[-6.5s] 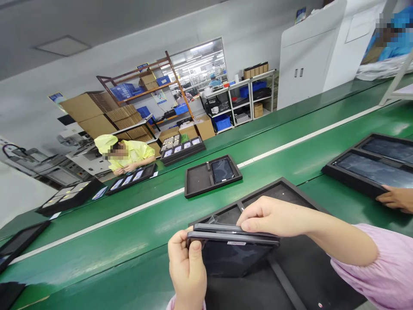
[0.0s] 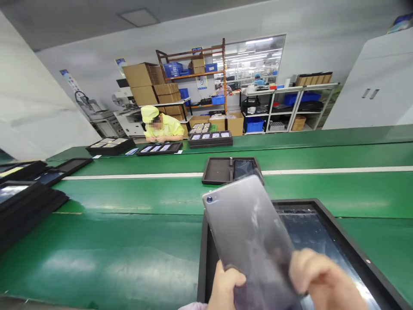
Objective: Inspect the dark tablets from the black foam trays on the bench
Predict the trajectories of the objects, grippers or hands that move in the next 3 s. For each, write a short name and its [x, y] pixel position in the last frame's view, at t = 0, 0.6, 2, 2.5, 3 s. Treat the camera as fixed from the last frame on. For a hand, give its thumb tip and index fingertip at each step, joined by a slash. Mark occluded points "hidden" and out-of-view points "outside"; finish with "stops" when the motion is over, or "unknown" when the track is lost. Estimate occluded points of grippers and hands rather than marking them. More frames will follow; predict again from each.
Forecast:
dark tablet: [252, 241] [255, 235] hidden hidden [374, 225]
dark tablet: [319, 250] [319, 250] hidden hidden outside
black foam tray: [284, 258] [284, 258] hidden hidden [407, 260]
black foam tray: hidden hidden [290, 264] [284, 268] [281, 264]
left hand: [240, 279]/[239, 261] [212, 251]/[200, 231] [357, 282]/[351, 268] outside/[232, 293] outside/[233, 306]
right hand: [328, 268]/[307, 272] [275, 283]/[259, 257] unknown

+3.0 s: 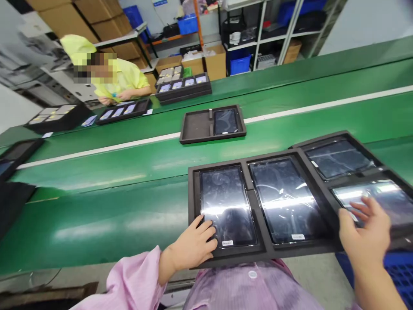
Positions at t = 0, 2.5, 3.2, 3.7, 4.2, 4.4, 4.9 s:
clear protective film: [286, 199] [286, 199] [284, 184] [247, 173] [279, 222] [291, 208] [289, 202]
left hand: [214, 253]/[212, 246] [251, 197]/[251, 188] [263, 206]/[260, 212] [240, 195]/[239, 206] [273, 235]/[273, 236] [271, 233]/[276, 235] [275, 236]/[280, 236]

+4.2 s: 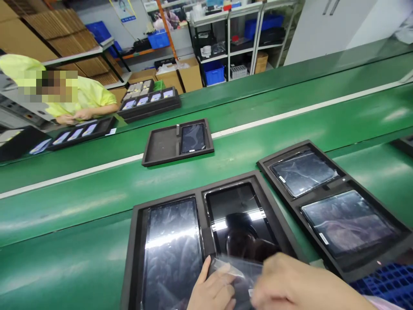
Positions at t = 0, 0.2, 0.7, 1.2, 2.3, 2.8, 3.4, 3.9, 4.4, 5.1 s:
dark tablet: [172, 254] [172, 254] [172, 254] [161, 258] [170, 249] outside outside [204, 255] [179, 255] [180, 268]
dark tablet: [242, 232] [242, 232] [252, 237] [220, 255] [154, 288] outside outside [182, 271] [157, 269] [157, 280]
clear protective film: [237, 277] [249, 258] [250, 243] [221, 254] outside hidden hidden [170, 285] hidden hidden
left hand: [231, 297]/[233, 295] [230, 294]/[236, 295] [232, 300]/[238, 299] [135, 309]/[149, 298] outside/[112, 299] unknown

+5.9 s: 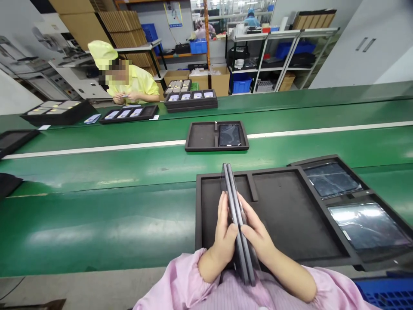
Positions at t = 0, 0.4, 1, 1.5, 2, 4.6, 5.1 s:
dark tablet: [241, 224] [253, 218] [262, 210] [259, 213] [258, 209] [261, 231] [276, 241]
dark tablet: [234, 224] [239, 220] [236, 215] [231, 218] [228, 216] [234, 233] [244, 244]
clear protective film: hidden [236, 221] [234, 214] [229, 217] [227, 215] [232, 233] [242, 244]
left hand: [233, 224]/[226, 196] [243, 218]/[237, 198] [214, 201]/[218, 205] [205, 208]/[211, 208] [203, 208]/[207, 209] [219, 219]/[228, 224] [228, 227]/[237, 231]
right hand: [239, 228]/[238, 199] [248, 249]/[249, 199] [285, 257]/[262, 200] [272, 252]/[260, 202] [274, 254]/[258, 201] outside outside

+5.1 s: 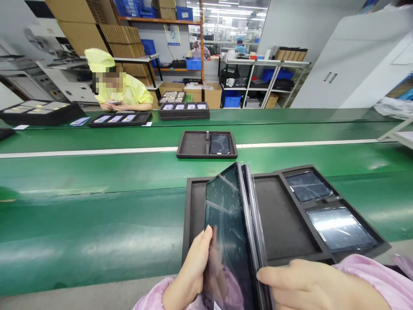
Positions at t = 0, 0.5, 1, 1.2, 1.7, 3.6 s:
dark tablet: [257, 232] [247, 229] [255, 227] [235, 227] [224, 219] [251, 242]
dark tablet: [229, 237] [226, 234] [231, 221] [227, 228] [215, 222] [243, 243]
clear protective film: [228, 237] [225, 234] [229, 221] hidden hidden hidden
left hand: [215, 224]/[224, 229] [212, 220]/[225, 234] [228, 231]/[218, 248] [208, 203]/[205, 177] [197, 190]/[196, 171] [234, 180]/[248, 191]

